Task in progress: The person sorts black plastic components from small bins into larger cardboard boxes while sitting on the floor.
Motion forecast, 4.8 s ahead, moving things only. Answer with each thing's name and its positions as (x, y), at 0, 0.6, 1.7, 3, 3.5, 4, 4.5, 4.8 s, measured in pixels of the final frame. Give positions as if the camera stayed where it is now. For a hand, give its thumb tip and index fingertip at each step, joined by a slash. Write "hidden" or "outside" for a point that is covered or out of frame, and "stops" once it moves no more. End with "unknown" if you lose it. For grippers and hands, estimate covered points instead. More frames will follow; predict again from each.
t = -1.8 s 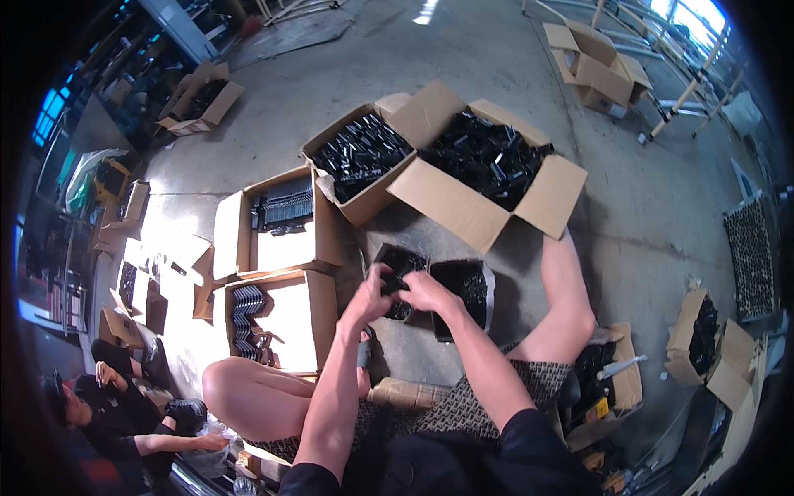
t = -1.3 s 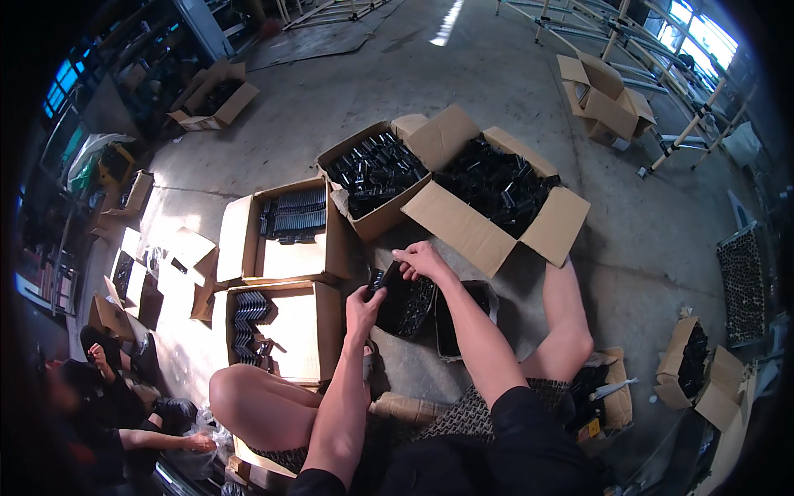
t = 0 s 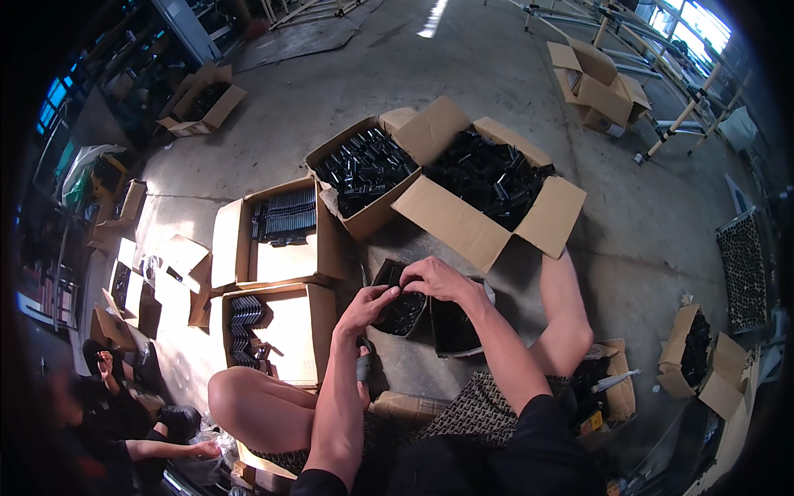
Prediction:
black pipe joint clamp: (396, 291) (399, 296) (401, 304) (402, 301) (411, 272) (413, 265) stops
left hand: (396, 289)/(399, 300) (401, 285)/(399, 305) (400, 288)/(404, 307) (399, 289)/(406, 291) (410, 279)/(407, 272) stops
right hand: (407, 289)/(404, 282) (410, 299)/(406, 291) (416, 301)/(410, 292) (444, 328)/(439, 321) (437, 281)/(437, 273) (424, 274)/(428, 269) stops

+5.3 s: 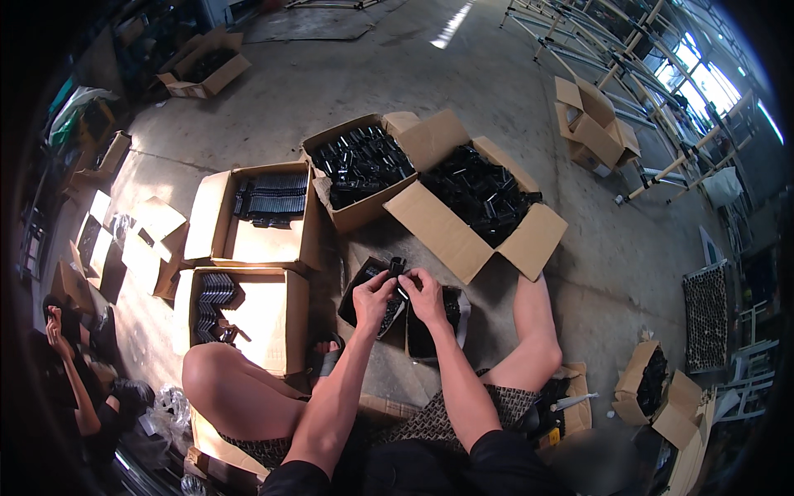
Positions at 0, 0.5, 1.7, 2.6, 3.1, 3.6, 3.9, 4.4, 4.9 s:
black pipe joint clamp: (396, 269) (373, 265) (387, 275) (387, 267) stops
left hand: (394, 280)/(388, 271) (375, 273)/(369, 267) (385, 283)/(378, 275) stops

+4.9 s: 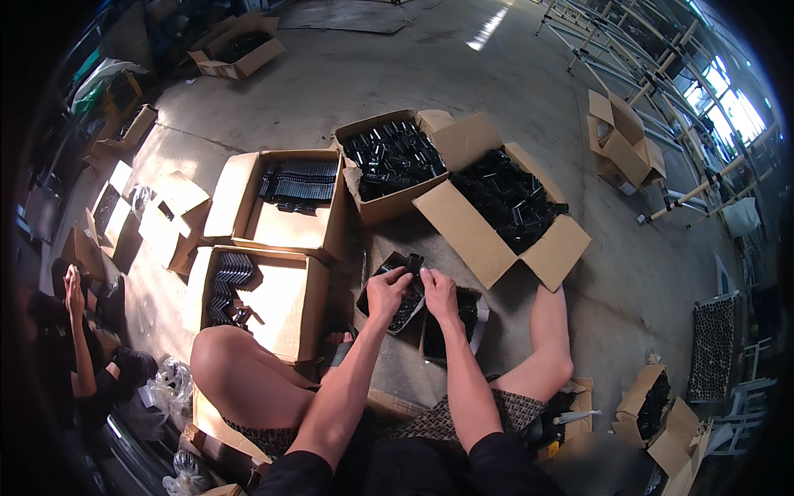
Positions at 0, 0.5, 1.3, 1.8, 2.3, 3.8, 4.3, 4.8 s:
black pipe joint clamp: hidden hidden hidden (304, 196) (415, 259) (362, 286) (390, 275) (398, 272)
left hand: (408, 276)/(402, 268) (413, 276)/(406, 269) (308, 209)/(309, 213) (309, 199)/(306, 197) (418, 257)/(416, 259) (372, 290)/(363, 281) (397, 280)/(389, 262) (400, 281)/(392, 262)
right hand: (419, 272)/(426, 277) (423, 271)/(427, 279) (416, 288)/(414, 291) (429, 282)/(423, 285) (433, 278)/(424, 284) (380, 300)/(383, 301) (392, 297)/(394, 294) (419, 285)/(421, 281)

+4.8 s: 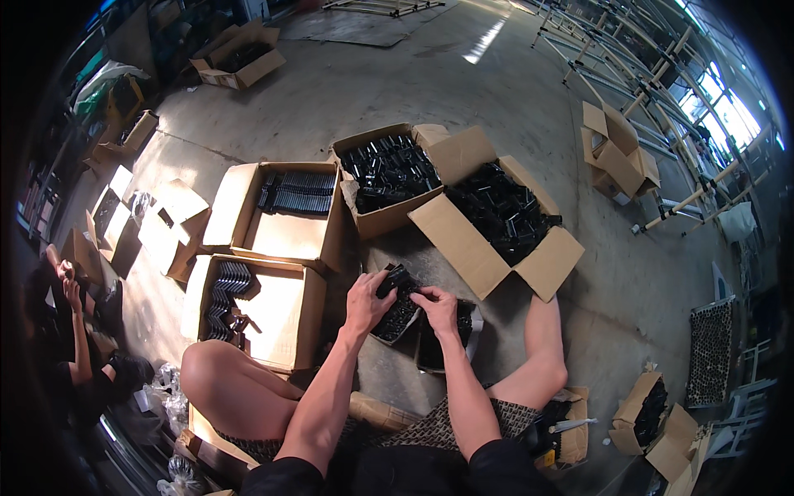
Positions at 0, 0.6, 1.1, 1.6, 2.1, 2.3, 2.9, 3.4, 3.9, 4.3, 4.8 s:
black pipe joint clamp: (393, 283) (401, 290) (400, 293) (418, 282) (421, 281) (423, 280) (420, 278) (407, 284) (421, 290) (432, 295) (447, 302)
left hand: (395, 291)/(387, 273) (403, 302)/(399, 280) (407, 304)/(404, 284) (420, 292)/(413, 273) (418, 284)/(415, 273) (415, 284)/(412, 274) (411, 283)/(409, 272) (401, 288)/(401, 282) (409, 289)/(408, 291) (414, 294)/(412, 295) (448, 296)/(447, 293)
right hand: (413, 295)/(416, 291) (418, 287)/(419, 280) (410, 293)/(409, 279) (423, 294)/(419, 278) (431, 290)/(427, 277) (434, 288)/(431, 276) (425, 286)/(425, 276) (421, 282)/(416, 280) (533, 297)/(533, 296) (532, 298)/(531, 303) (464, 304)/(462, 299)

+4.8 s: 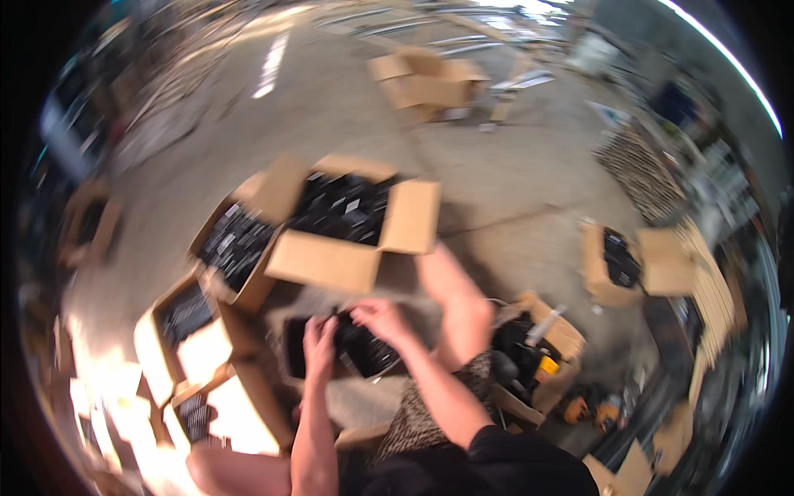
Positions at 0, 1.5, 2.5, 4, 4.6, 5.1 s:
black pipe joint clamp: (339, 322) (323, 315) (321, 319) (258, 337) (285, 346) (286, 340)
left hand: (333, 318)/(333, 316) (323, 322)/(318, 320) (320, 324)/(319, 322) (268, 340)/(257, 329) (291, 357)/(277, 341) (300, 352)/(282, 335)
right hand: (354, 313)/(350, 310) (334, 317)/(339, 318) (329, 325)/(334, 318) (311, 353)/(319, 353) (297, 342)/(294, 337) (293, 346)/(288, 339)

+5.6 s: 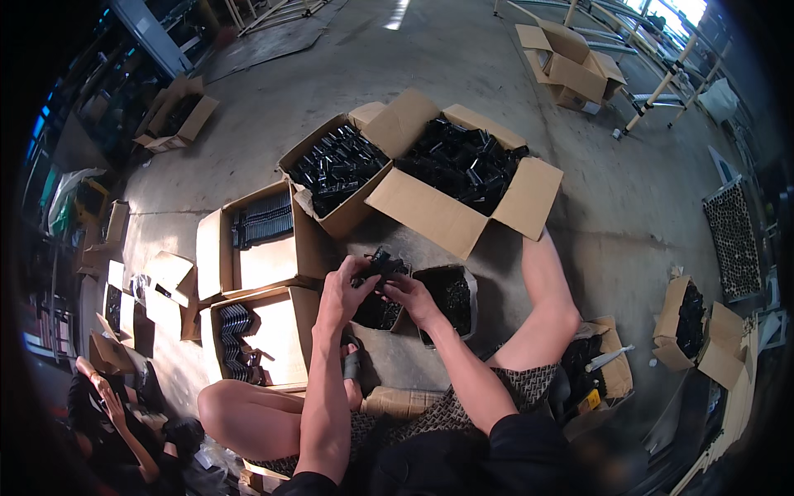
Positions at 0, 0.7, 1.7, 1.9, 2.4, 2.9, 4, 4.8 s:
black pipe joint clamp: (382, 268) (382, 271) (375, 298) (381, 294) (389, 284) (387, 280) (391, 280) (423, 242)
left hand: (376, 276)/(366, 261) (376, 279)/(372, 269) (378, 293)/(378, 287) (385, 294)/(383, 286) (388, 290)/(385, 284) (388, 288)/(383, 282) (390, 286)/(385, 282) (415, 255)/(410, 250)
right hand: (386, 290)/(381, 279) (382, 294)/(380, 277) (434, 308)/(435, 308) (430, 301)/(433, 297) (401, 288)/(402, 283) (397, 287)/(400, 283) (399, 287)/(406, 287) (430, 248)/(433, 253)

